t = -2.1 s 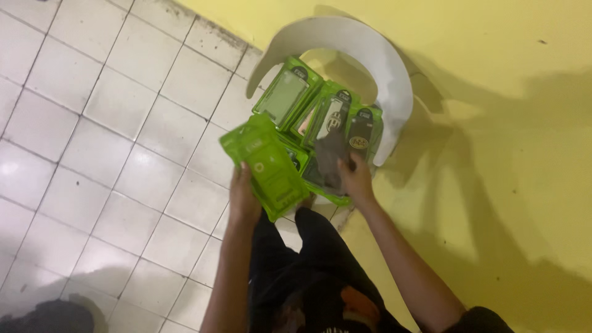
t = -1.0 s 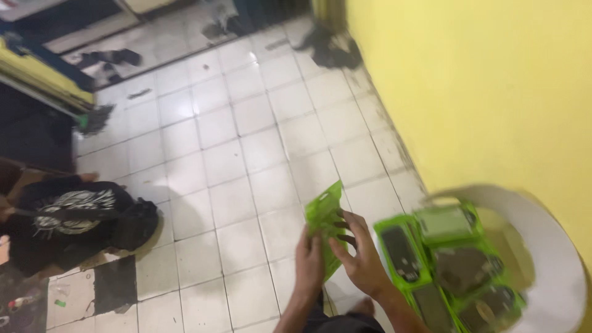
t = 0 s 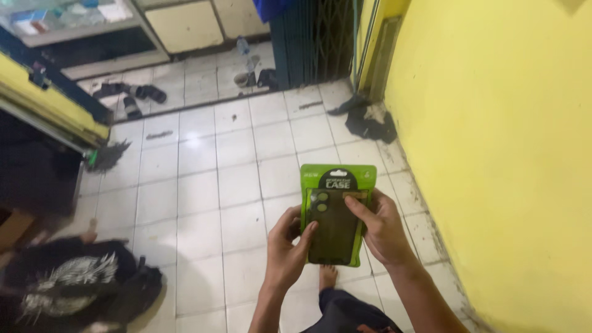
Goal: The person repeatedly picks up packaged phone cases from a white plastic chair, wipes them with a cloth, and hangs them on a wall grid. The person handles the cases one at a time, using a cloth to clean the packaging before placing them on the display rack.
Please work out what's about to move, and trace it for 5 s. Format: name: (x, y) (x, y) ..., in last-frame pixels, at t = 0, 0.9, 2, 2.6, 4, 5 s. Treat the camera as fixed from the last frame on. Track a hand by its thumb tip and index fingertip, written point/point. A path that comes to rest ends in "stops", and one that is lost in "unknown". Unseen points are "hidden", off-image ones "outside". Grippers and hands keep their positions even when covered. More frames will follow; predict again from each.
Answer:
dark gray phone case in green packaging: (334, 215) (330, 26) outside outside hidden hidden
left hand: (317, 223)/(314, 207) (315, 25)/(319, 19) outside outside (429, 247)/(437, 256) outside
right hand: (351, 199)/(344, 189) (345, 10)/(342, 11) outside outside (373, 266)/(377, 283) outside

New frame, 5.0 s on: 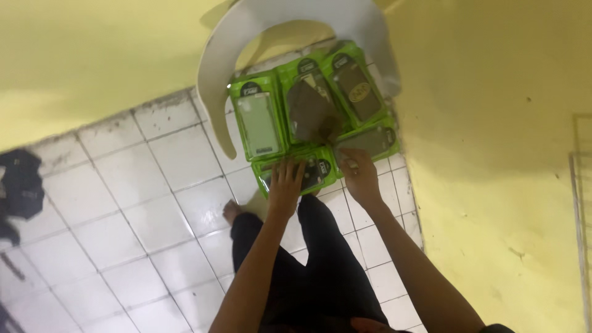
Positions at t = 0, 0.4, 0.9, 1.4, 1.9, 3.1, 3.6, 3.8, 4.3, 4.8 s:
black phone case in green packaging: (298, 174) (298, 200) (289, 282) outside outside outside outside outside (508, 256) (460, 248)
gray-brown wiping cloth: (312, 113) (310, 127) (349, 121) outside (377, 291) (335, 328) (387, 294) (413, 327) (500, 228) (478, 249)
left hand: (297, 188)/(302, 159) (306, 226)/(295, 190) (282, 286)/(297, 256) outside outside outside/(333, 306) (327, 310)/(372, 310) (328, 267)/(358, 237) (418, 227)/(382, 197) (393, 217)/(384, 201)
right hand: (343, 163)/(343, 152) (321, 145)/(325, 116) (348, 131)/(349, 113) outside outside/(357, 315) outside (417, 311)/(400, 305) outside/(403, 330) (485, 237)/(476, 214) (469, 234)/(449, 210)

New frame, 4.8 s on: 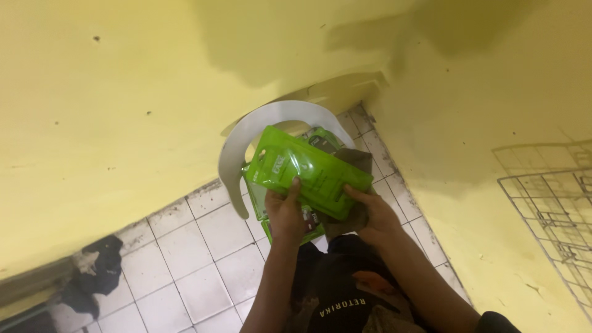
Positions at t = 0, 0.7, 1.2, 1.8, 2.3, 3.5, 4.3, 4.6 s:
black phone case in green packaging: (310, 173) (256, 211) (251, 226) (190, 259) outside outside outside outside
gray-brown wiping cloth: (350, 192) (280, 221) (314, 188) (347, 146) stops
left hand: (296, 179)/(294, 173) (238, 208)/(247, 198) (238, 224)/(241, 219) (210, 303)/(164, 290) outside outside outside outside
right hand: (350, 188)/(344, 179) (289, 238)/(271, 223) (315, 178)/(318, 171) (179, 277)/(180, 259) outside outside outside outside

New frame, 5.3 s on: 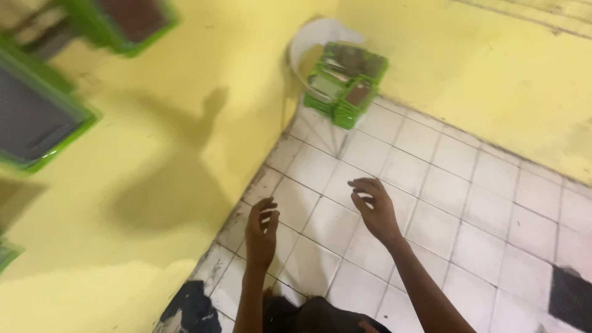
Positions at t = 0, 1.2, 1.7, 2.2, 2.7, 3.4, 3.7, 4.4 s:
maroon phone case in green packaging: (357, 94) (367, 107) (364, 132) (364, 119) (379, 116) (362, 122) (366, 149) (390, 145)
gray-brown wiping cloth: (346, 60) (353, 72) (345, 87) (353, 79) (380, 102) (362, 107) (370, 94) (403, 122)
left hand: (275, 212)/(271, 198) (374, 36)/(359, 24) (371, 67)/(357, 50) (369, 54)/(356, 48) (403, 39)/(391, 40) (433, 32)/(409, 56) (446, 40)/(436, 66) (517, 39)/(475, 33)
right hand: (353, 193)/(349, 182) (381, 24)/(378, 17) (361, 34)/(353, 17) (360, 30)/(358, 34) (422, 10)/(410, 5) (444, 7)/(426, 17) outside/(424, 5) outside

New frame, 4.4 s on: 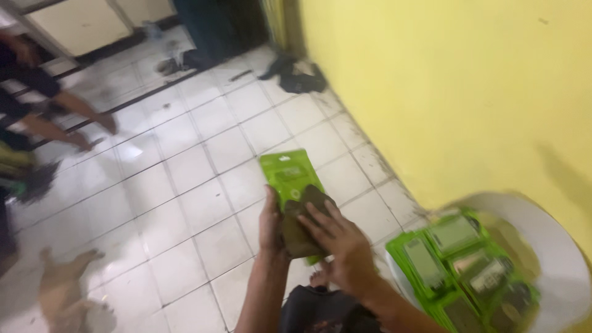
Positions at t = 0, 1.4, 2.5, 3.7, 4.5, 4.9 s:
maroon phone case in green packaging: (297, 203) (281, 218) (321, 248) (342, 196) (399, 232) (413, 240)
gray-brown wiping cloth: (306, 222) (289, 247) (326, 201) (385, 218) (449, 258) (449, 258)
left hand: (265, 185)/(303, 177) (235, 235)/(275, 216) (315, 268)/(312, 220) (327, 210)/(332, 199) (392, 229)/(391, 229) (406, 237)/(405, 238)
right hand: (308, 252)/(304, 214) (279, 296)/(273, 248) (321, 231)/(324, 200) (376, 218)/(373, 217) (459, 262)/(460, 264) (457, 267)/(469, 266)

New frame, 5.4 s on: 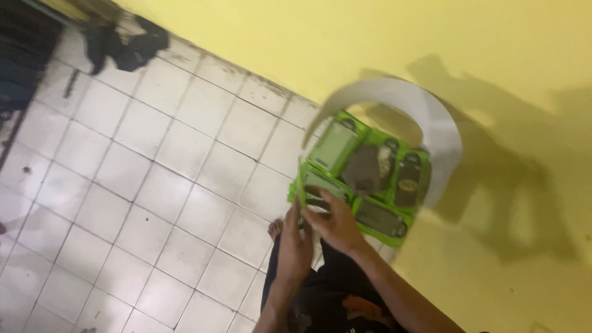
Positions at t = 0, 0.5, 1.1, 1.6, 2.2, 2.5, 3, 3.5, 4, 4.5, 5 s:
maroon phone case in green packaging: (302, 190) (200, 212) (35, 168) outside outside outside outside outside outside outside hidden
left hand: (309, 223)/(299, 198) (141, 264)/(126, 241) outside outside outside unknown
right hand: (309, 209)/(311, 191) (171, 222)/(165, 215) outside outside outside unknown

